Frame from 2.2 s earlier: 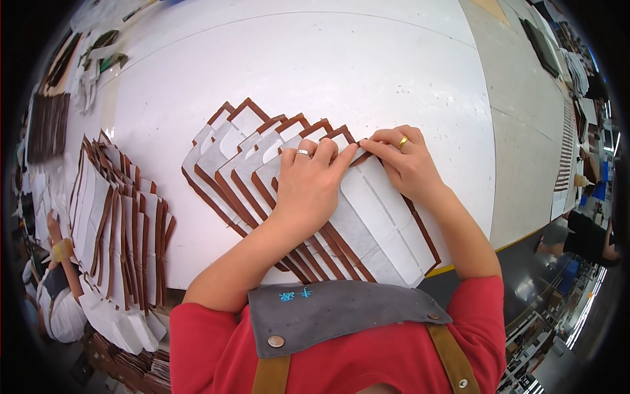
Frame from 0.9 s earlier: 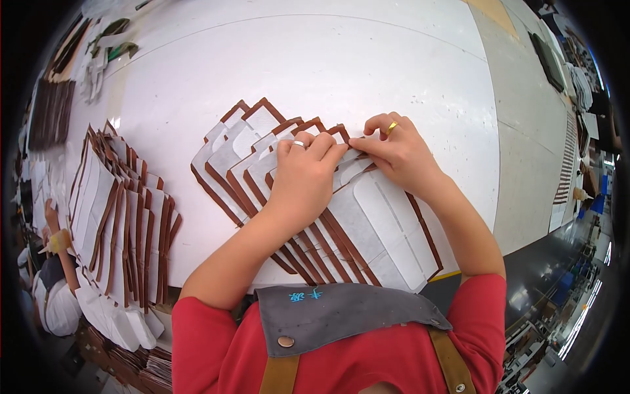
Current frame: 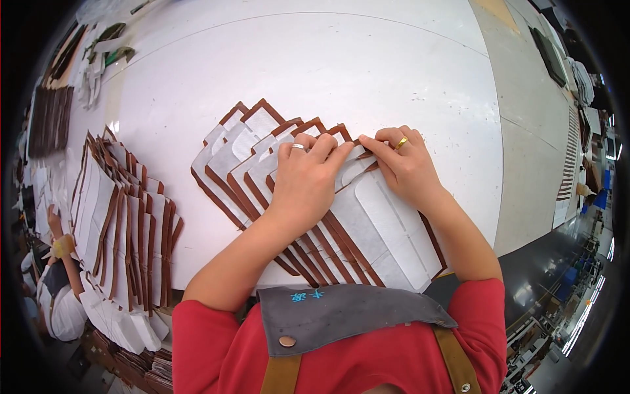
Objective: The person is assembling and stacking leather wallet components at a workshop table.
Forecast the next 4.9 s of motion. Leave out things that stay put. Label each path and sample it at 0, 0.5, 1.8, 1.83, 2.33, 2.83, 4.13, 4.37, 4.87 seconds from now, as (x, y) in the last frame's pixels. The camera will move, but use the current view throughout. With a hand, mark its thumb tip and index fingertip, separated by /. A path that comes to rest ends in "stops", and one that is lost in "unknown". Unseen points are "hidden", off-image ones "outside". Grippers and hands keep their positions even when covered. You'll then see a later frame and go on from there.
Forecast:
brown-edged white wallet panel: (332, 204) (333, 203) (318, 201) stops
brown-edged white wallet panel: (261, 175) (261, 175) (314, 204) (314, 204) (314, 203) (299, 201) stops
brown-edged white wallet panel: (242, 179) (242, 179) (242, 179) (242, 179) (242, 179) (240, 182) (285, 199) stops
left hand: (326, 166)/(346, 146) (326, 163)/(350, 144) (311, 161)/(332, 138) (311, 162)/(332, 138) (310, 161)/(335, 136) (305, 147)/(321, 128) (286, 156)/(312, 134) (287, 157)/(313, 134) (285, 162)/(311, 137)
right hand: (378, 151)/(363, 141) (380, 151)/(367, 143) (360, 138)/(347, 128) (359, 139)/(346, 129) (362, 142)/(348, 129) (354, 123)/(342, 110) (344, 133)/(326, 125) (347, 137)/(328, 127) (347, 141)/(325, 129)

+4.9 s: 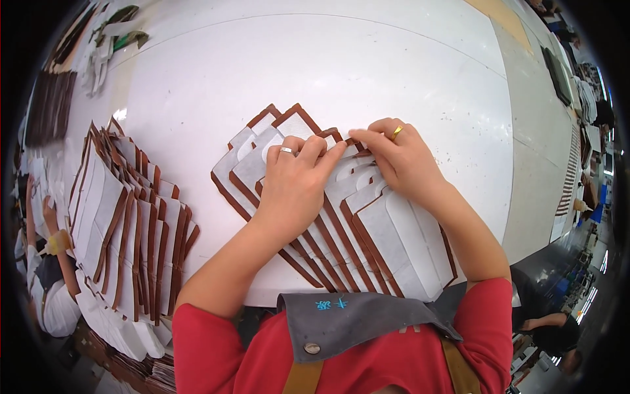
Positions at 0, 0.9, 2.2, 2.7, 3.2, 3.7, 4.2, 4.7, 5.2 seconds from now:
brown-edged white wallet panel: (319, 207) (336, 208) (294, 203) stops
brown-edged white wallet panel: hidden (271, 187) (288, 203) (287, 203) (288, 201) (274, 212) stops
brown-edged white wallet panel: (256, 162) (256, 162) (256, 162) (256, 162) (256, 162) (258, 166) (272, 184) stops
left hand: (311, 170)/(341, 146) (339, 185)/(359, 168) (297, 167)/(321, 143) (297, 168)/(322, 144) (296, 168)/(320, 142) (287, 147)/(299, 123) (279, 137)/(281, 114) (279, 141)/(296, 126) (277, 144)/(299, 121)
right hand: (375, 153)/(355, 140) (403, 159)/(386, 148) (354, 141)/(339, 129) (354, 144)/(341, 135) (360, 149)/(340, 139) (331, 111)/(321, 92) (312, 111)/(301, 107) (323, 121)/(304, 117) (331, 124)/(312, 113)

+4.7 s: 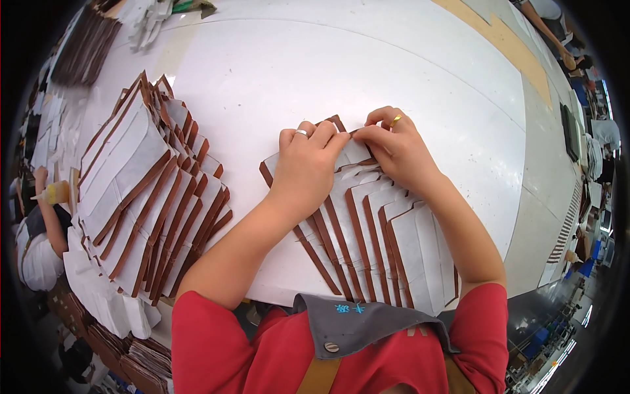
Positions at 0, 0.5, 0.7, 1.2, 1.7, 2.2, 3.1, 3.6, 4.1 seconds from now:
brown-edged white wallet panel: (315, 189) (315, 189) (315, 188) (316, 186) (319, 167) stops
brown-edged white wallet panel: (272, 167) (272, 167) (272, 167) (272, 167) (294, 178) (296, 181) stops
left hand: (327, 149)/(346, 139) (325, 152)/(350, 135) (325, 154)/(349, 135) (325, 152)/(345, 136) (305, 143)/(306, 128) (310, 137)/(317, 128) (307, 150)/(326, 131) (304, 148)/(326, 132) (301, 152)/(324, 133)
right hand: (371, 140)/(356, 133) (377, 145)/(364, 131) (380, 147)/(362, 134) (381, 149)/(366, 144) (346, 129)/(329, 117) (345, 128)/(329, 118) (355, 133)/(343, 122) (364, 140)/(343, 129) (364, 144)/(342, 135)

